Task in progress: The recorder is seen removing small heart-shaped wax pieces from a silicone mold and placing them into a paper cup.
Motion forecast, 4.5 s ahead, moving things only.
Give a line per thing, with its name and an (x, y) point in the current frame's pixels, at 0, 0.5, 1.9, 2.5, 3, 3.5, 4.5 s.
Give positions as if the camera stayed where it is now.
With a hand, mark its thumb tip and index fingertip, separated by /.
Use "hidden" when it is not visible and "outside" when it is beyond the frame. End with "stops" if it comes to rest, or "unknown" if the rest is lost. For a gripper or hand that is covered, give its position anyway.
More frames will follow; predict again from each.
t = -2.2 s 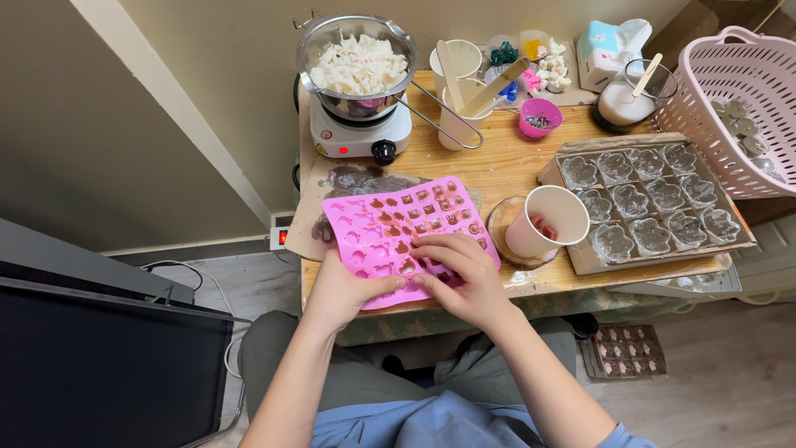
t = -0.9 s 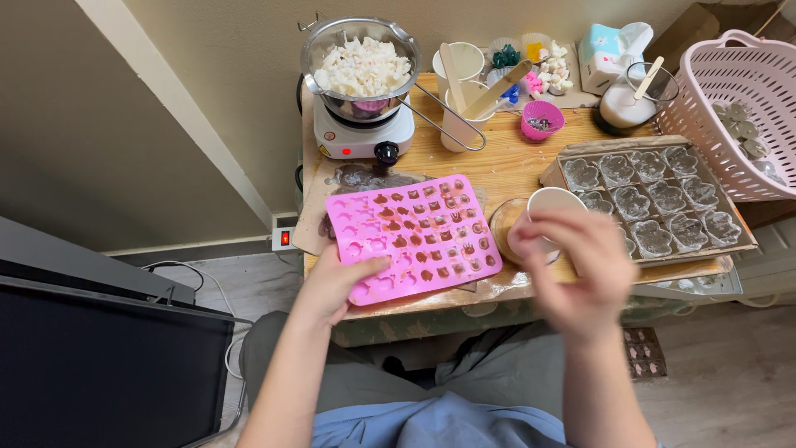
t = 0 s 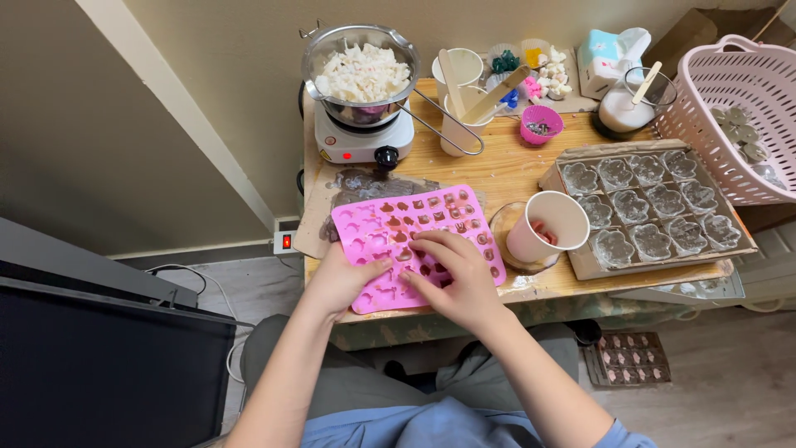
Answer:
small reddish-brown wax piece: (404, 255) (409, 264) (468, 283) hidden hidden hidden hidden
left hand: (390, 262)/(392, 238) (389, 261)/(392, 242) (377, 243)/(387, 231) (388, 252)/(388, 236) (387, 251)/(388, 232) (389, 252)/(390, 234) (389, 241)/(389, 225)
right hand: (406, 276)/(414, 244) (404, 279)/(411, 251) (474, 283)/(474, 269) (548, 235)/(548, 225) (400, 260)/(408, 225) (402, 255)/(408, 228) (564, 215)/(576, 213)

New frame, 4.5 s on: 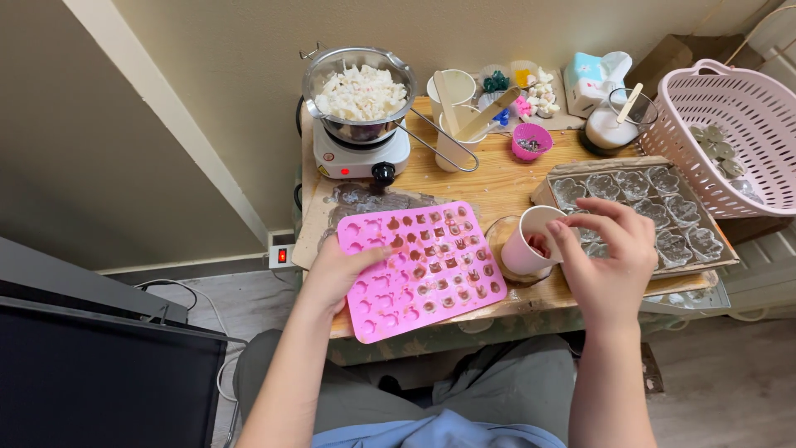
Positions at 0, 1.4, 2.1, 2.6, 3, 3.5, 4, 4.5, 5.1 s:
pink paper cup: (536, 240) (536, 240) (536, 240) (538, 233) (554, 217) (543, 218) stops
left hand: (386, 250)/(386, 234) (385, 252)/(384, 233) (382, 250)/(380, 233) (385, 249)/(381, 229) (384, 252)/(369, 220) (391, 263)/(379, 224) (390, 266)/(388, 235) (389, 263)/(385, 230) (389, 264)/(382, 227)
right hand: (554, 223)/(566, 221) (398, 250)/(400, 227) (533, 226)/(541, 209) (488, 245)/(503, 223) (446, 249)/(452, 229) (403, 268)/(411, 240) (402, 253)/(413, 237) (405, 244)/(412, 237) (416, 238)/(416, 231)

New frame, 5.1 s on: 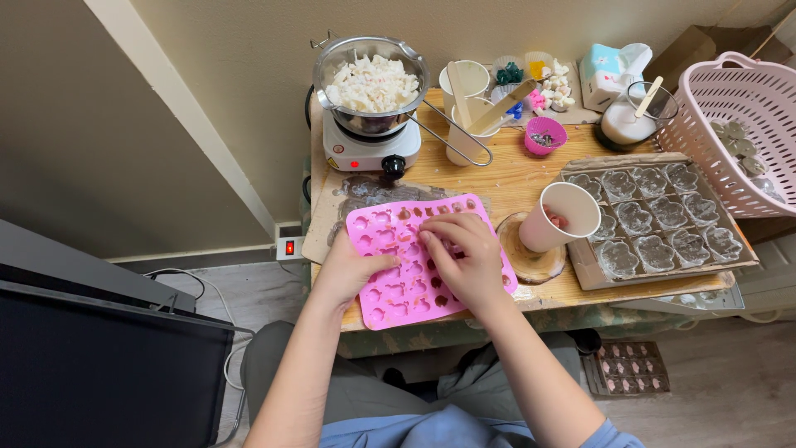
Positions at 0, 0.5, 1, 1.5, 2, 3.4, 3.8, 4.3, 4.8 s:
small reddish-brown wax piece: (404, 214) (404, 214) (404, 214) (404, 214) (404, 214) (404, 214) (404, 214) (404, 221) (422, 222)
left hand: (398, 261)/(392, 223) (398, 261)/(392, 220) (395, 243)/(393, 225) (397, 232)/(397, 218) (396, 235)/(399, 225) (395, 233)/(402, 224) (395, 233)/(401, 222) (390, 226)/(398, 223) (385, 222)/(390, 220)
right hand: (426, 235)/(427, 229) (414, 243)/(416, 234) (580, 202)/(580, 197) (456, 239)/(456, 218) (406, 237)/(412, 213) (402, 238)/(412, 217) (405, 237)/(412, 214) (407, 239)/(410, 217) (417, 231)/(418, 217)

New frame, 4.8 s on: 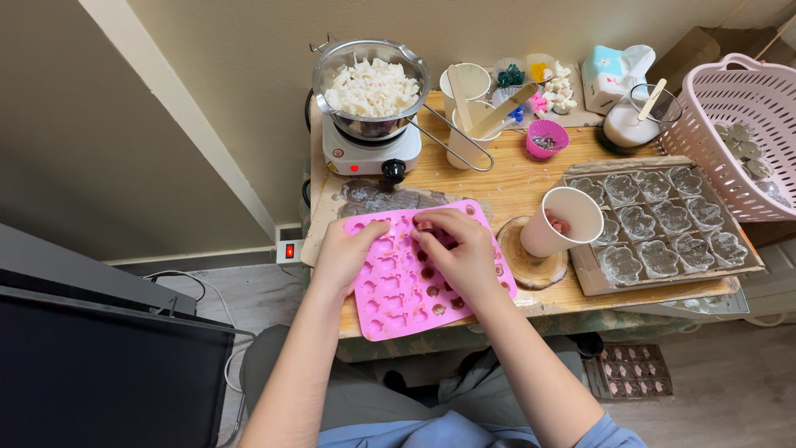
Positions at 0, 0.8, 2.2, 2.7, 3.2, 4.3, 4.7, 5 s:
small reddish-brown wax piece: hidden (412, 223) (412, 223) (415, 221) (422, 221) (527, 239) (553, 234) (590, 203)
left hand: (385, 225)/(390, 222) (390, 213)/(396, 213) (402, 233)/(404, 225) (402, 231)/(406, 225) (401, 229)/(404, 223) (402, 230)/(405, 223) (403, 230)/(406, 223) (410, 255)/(406, 227)
right hand: (417, 234)/(418, 219) (573, 218)/(584, 210) (415, 235)/(422, 212) (414, 232)/(422, 211) (425, 223)/(427, 215) (546, 238)/(524, 228) (582, 240)/(558, 222) (589, 209)/(599, 194)

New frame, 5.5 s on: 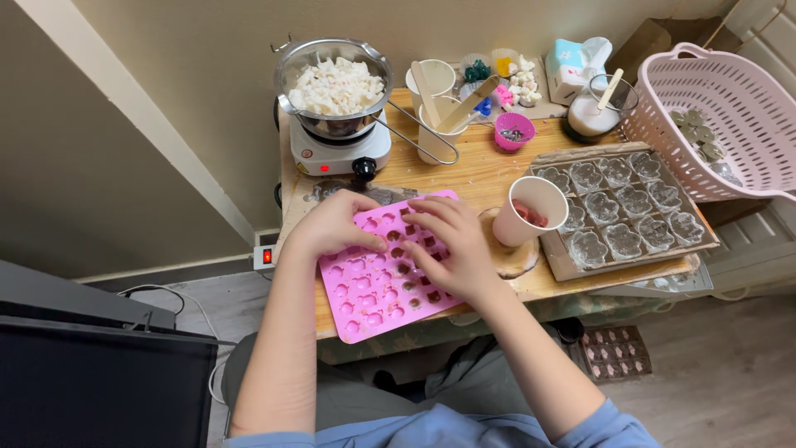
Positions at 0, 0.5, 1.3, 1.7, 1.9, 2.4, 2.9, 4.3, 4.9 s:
left hand: (384, 253)/(386, 228) (378, 254)/(379, 241) (381, 251)/(386, 242) (382, 251)/(390, 235) (381, 251)/(391, 232) (383, 254)/(395, 229) (385, 267)/(389, 230) (390, 259)/(394, 204) (385, 258)/(386, 208)
right hand: (409, 244)/(411, 218) (393, 255)/(396, 223) (394, 247)/(394, 232) (396, 249)/(400, 236) (400, 251)/(400, 240) (410, 250)/(409, 232) (555, 195)/(559, 192) (400, 267)/(406, 237) (460, 240)/(464, 231)

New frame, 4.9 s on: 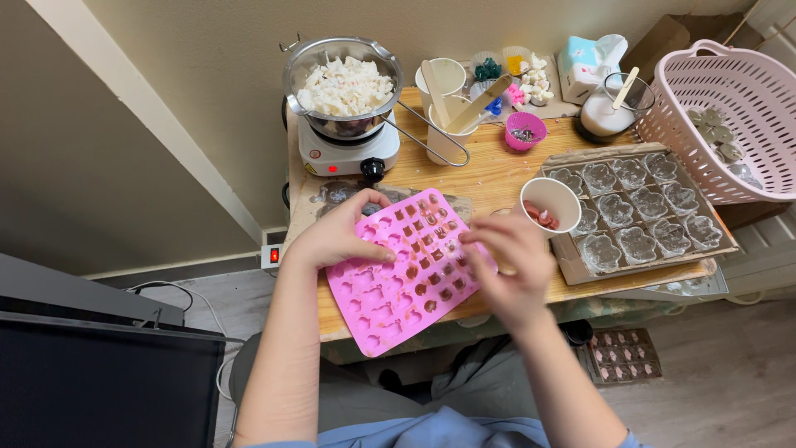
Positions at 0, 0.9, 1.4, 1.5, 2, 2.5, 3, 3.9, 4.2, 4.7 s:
pink silicone mold: (408, 270) (408, 271) (410, 251) (416, 245) (412, 249) (404, 251) stops
small reddish-brown wax piece: (430, 305) (430, 305) (430, 305) (430, 305) (430, 305) (430, 305) (430, 305) (430, 305) (416, 318) (429, 329)
left hand: (391, 261)/(392, 210) (389, 255)/(395, 200) (329, 183)/(386, 181) (304, 192)/(386, 195) (434, 311)/(420, 272) (409, 295)/(413, 281) (407, 295)/(414, 290) (401, 291)/(417, 299) (401, 288)/(417, 297) (401, 289)/(418, 292)
right hand: (468, 245)/(471, 236) (428, 283)/(429, 249) (416, 334)/(420, 228) (410, 323)/(428, 222) (412, 306)/(432, 219) (421, 311)/(430, 269) (421, 306)/(423, 276) (418, 304)/(418, 283) (419, 302)/(421, 281) (422, 296)/(424, 281)

